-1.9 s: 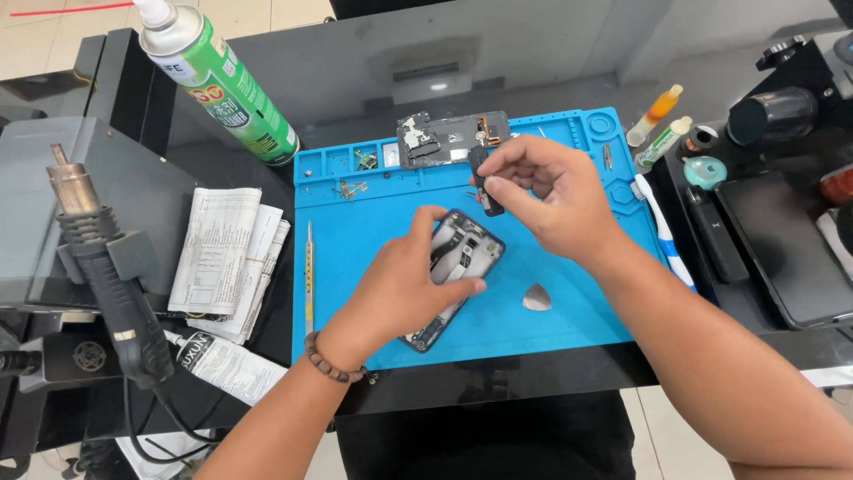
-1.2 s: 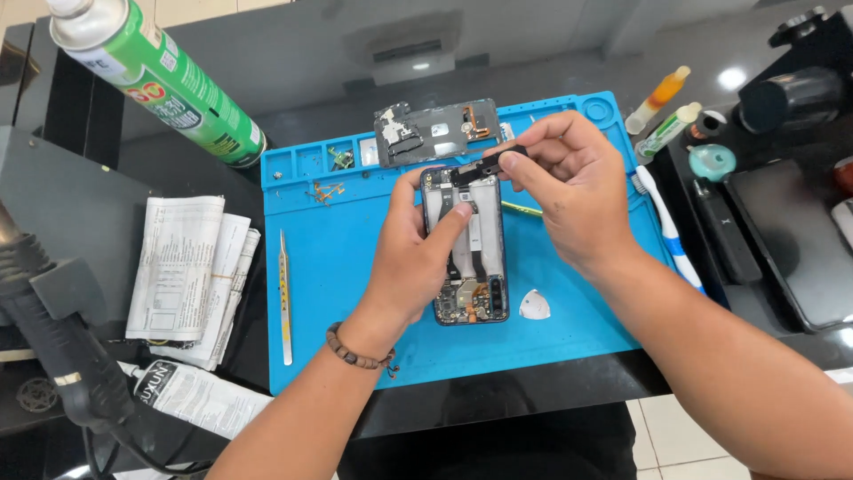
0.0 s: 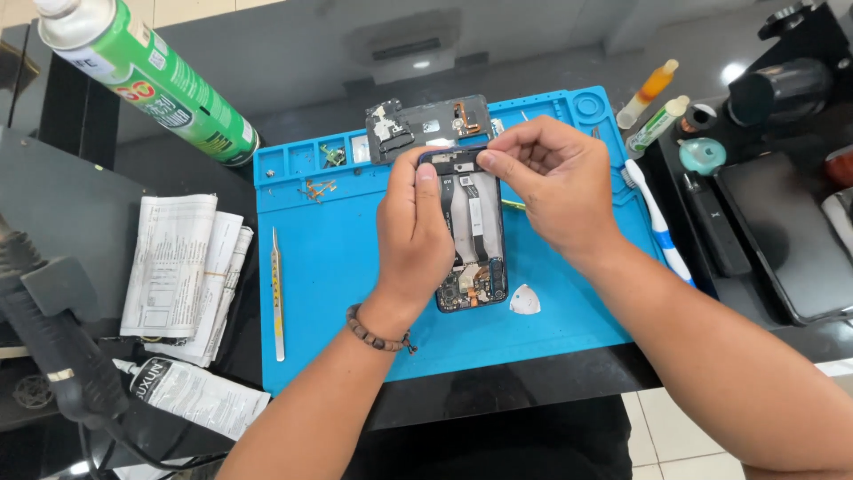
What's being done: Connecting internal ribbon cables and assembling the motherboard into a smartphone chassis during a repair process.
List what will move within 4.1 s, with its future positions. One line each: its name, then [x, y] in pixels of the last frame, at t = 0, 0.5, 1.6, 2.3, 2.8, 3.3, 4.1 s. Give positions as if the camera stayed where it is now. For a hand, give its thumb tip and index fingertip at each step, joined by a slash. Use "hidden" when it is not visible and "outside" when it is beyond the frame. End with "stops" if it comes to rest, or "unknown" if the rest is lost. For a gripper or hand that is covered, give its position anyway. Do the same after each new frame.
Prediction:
open blue smartphone chassis: [465, 231] [454, 240] [451, 239] [452, 240] [452, 243] [453, 244] [461, 245]
small black speaker module: [456, 163] [447, 176] [445, 176] [447, 178] [448, 181] stops
left hand: [415, 168]/[446, 145] [406, 186]/[435, 169] [403, 179]/[432, 170] [412, 174]/[439, 184] [411, 176]/[436, 195] [419, 173]/[445, 187] [420, 180]/[444, 193]
right hand: [481, 151]/[491, 141] [477, 164]/[487, 154] [477, 161]/[474, 152] [474, 164]/[463, 168] [475, 163]/[462, 182] [476, 167]/[469, 196] [478, 169]/[464, 192]

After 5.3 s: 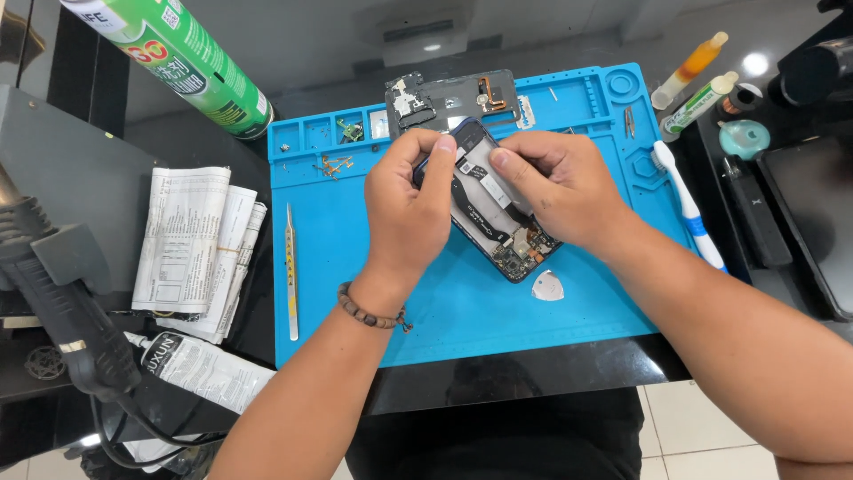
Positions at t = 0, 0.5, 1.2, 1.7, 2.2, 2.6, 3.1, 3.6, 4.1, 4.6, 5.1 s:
open blue smartphone chassis: [488, 201] [480, 206] [475, 206] [472, 190] [476, 188] [476, 193] [478, 190] [499, 170] [484, 140] [479, 166] [489, 160]
small black speaker module: [457, 141] [426, 161] [418, 161] [403, 157] [407, 162] [411, 166] [411, 165] hidden hidden hidden hidden
left hand: [442, 131]/[462, 154] [446, 131]/[466, 138] [441, 158]/[456, 165] [432, 132]/[445, 140] [448, 136]/[453, 140] [469, 152]/[466, 148] [464, 145]/[465, 142] [500, 209]/[503, 159] [468, 147]/[437, 113] [462, 162]/[457, 157] [474, 153]/[475, 143]
right hand: [501, 150]/[487, 175] [490, 161]/[471, 181] [489, 163]/[475, 183] [499, 145]/[486, 166] [499, 142]/[490, 158] [491, 155]/[492, 164] [494, 149]/[496, 157] [513, 129]/[501, 124] [549, 153]/[509, 122] [514, 168]/[518, 153] [512, 153]/[519, 140]

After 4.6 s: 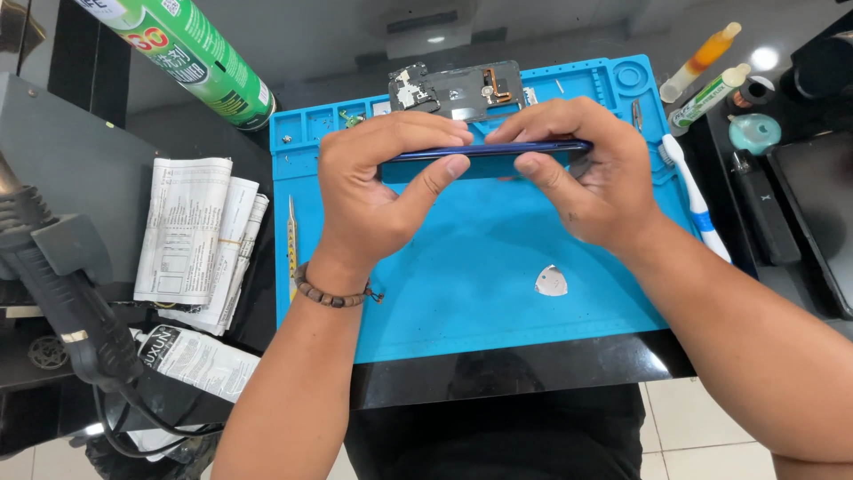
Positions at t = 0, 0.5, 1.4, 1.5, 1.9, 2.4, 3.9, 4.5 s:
open blue smartphone chassis: [485, 157] [495, 152] [496, 175] [497, 174] [501, 166] [498, 169] [492, 171] [491, 174]
left hand: [468, 153]/[462, 148] [480, 144]/[482, 134] [483, 175]/[478, 163] [481, 172]/[477, 164] [489, 171]/[477, 162] [480, 166]/[478, 157] [426, 164]/[454, 168] [417, 169]/[451, 169]
right hand: [521, 159]/[525, 145] [519, 144]/[526, 131] [499, 171]/[516, 154] [499, 170]/[516, 154] [503, 166]/[533, 137] [498, 168]/[513, 145] [543, 157]/[536, 152] [557, 158]/[542, 154]

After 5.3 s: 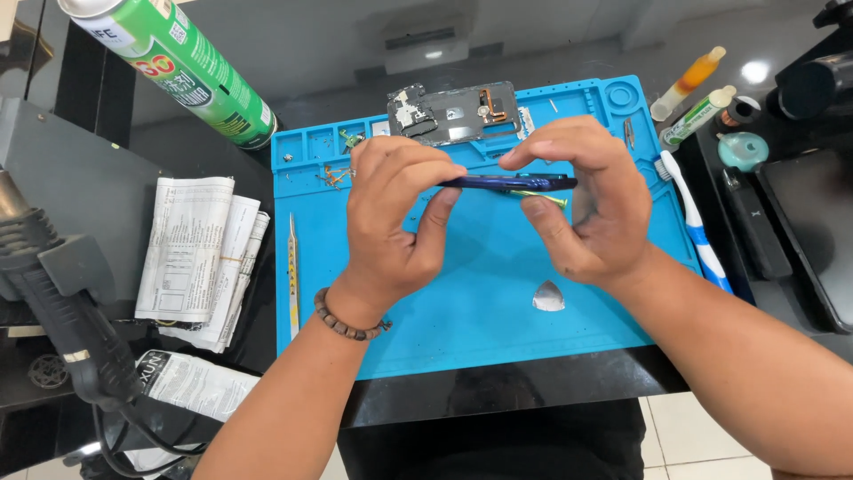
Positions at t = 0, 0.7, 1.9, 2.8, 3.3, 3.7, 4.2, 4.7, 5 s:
open blue smartphone chassis: [488, 183] [493, 222] [488, 183] [488, 182] [485, 190] [485, 205] [491, 197] [497, 194] [504, 189]
left hand: [453, 186]/[463, 178] [487, 236]/[488, 210] [471, 209]/[487, 193] [473, 210]/[476, 196] [474, 217]/[477, 203] [475, 226]/[480, 219] [495, 238]/[487, 214] [496, 236]/[490, 218] [475, 227]/[492, 209]
right hand: [529, 194]/[537, 156] [506, 218]/[493, 203] [512, 206]/[496, 192] [507, 205]/[489, 193] [501, 214]/[488, 197] [507, 232]/[491, 213] [521, 228]/[503, 210] [520, 226]/[504, 210] [521, 221]/[508, 205]

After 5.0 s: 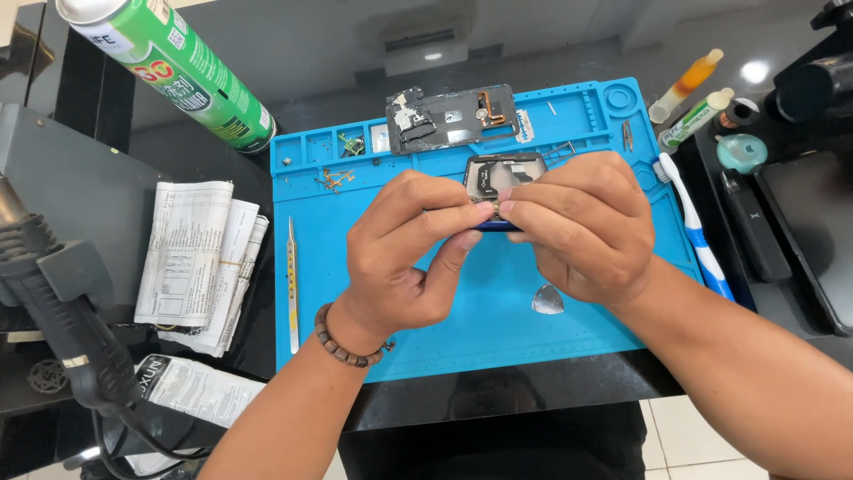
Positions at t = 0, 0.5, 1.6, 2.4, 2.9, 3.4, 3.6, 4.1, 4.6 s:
open blue smartphone chassis: [503, 192] [504, 186] [493, 221] [484, 208] [485, 180] [489, 172] [489, 175] [489, 176] [477, 175]
left hand: [473, 230]/[490, 212] [468, 220]/[490, 208] [476, 236]/[484, 207] [452, 222]/[463, 205] [466, 205]/[456, 184] [452, 193]/[448, 178] [459, 196]/[456, 187] [469, 195]/[462, 185] [456, 186]/[451, 181]
right hand: [520, 224]/[507, 207] [518, 221]/[505, 204] [506, 219]/[496, 204] [494, 211]/[501, 159] [512, 176]/[507, 166] [525, 177]/[534, 161] [519, 183]/[532, 167] [505, 192]/[517, 162] [524, 175]/[505, 161]

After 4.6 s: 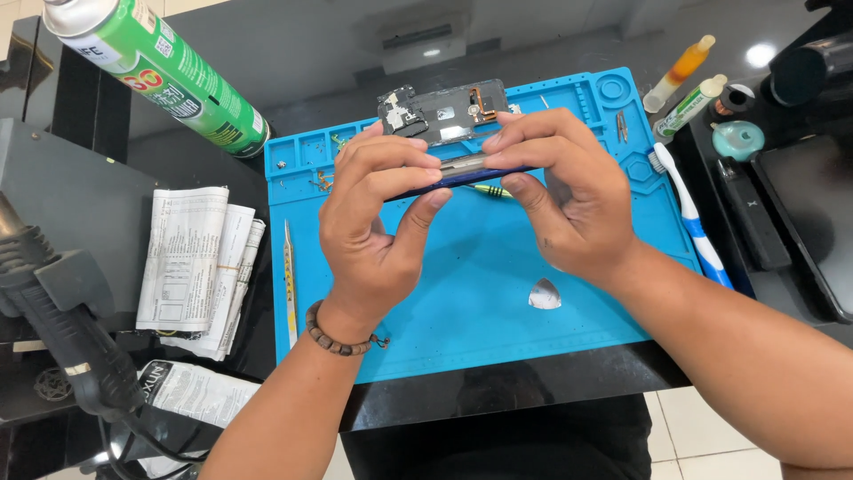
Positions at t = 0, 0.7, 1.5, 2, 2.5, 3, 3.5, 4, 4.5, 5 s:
open blue smartphone chassis: [462, 175] [460, 178] [458, 170] [459, 174] [458, 173] [474, 173] [479, 180] [478, 187] [478, 184] [475, 176]
left hand: [442, 187]/[436, 182] [443, 189]/[434, 186] [428, 179]/[419, 173] [435, 182]/[426, 176] [431, 180]/[421, 171] [444, 183]/[439, 170] [455, 192]/[448, 181] [462, 195]/[455, 183] [461, 192]/[456, 182] [451, 186]/[444, 173]
right hand: [510, 173]/[491, 160] [505, 178]/[488, 167] [514, 161]/[503, 156] [506, 168]/[490, 164] [513, 164]/[493, 162] [498, 173]/[499, 164] [490, 188]/[498, 170] [483, 199]/[487, 178] [487, 190]/[488, 176] [504, 176]/[499, 164]

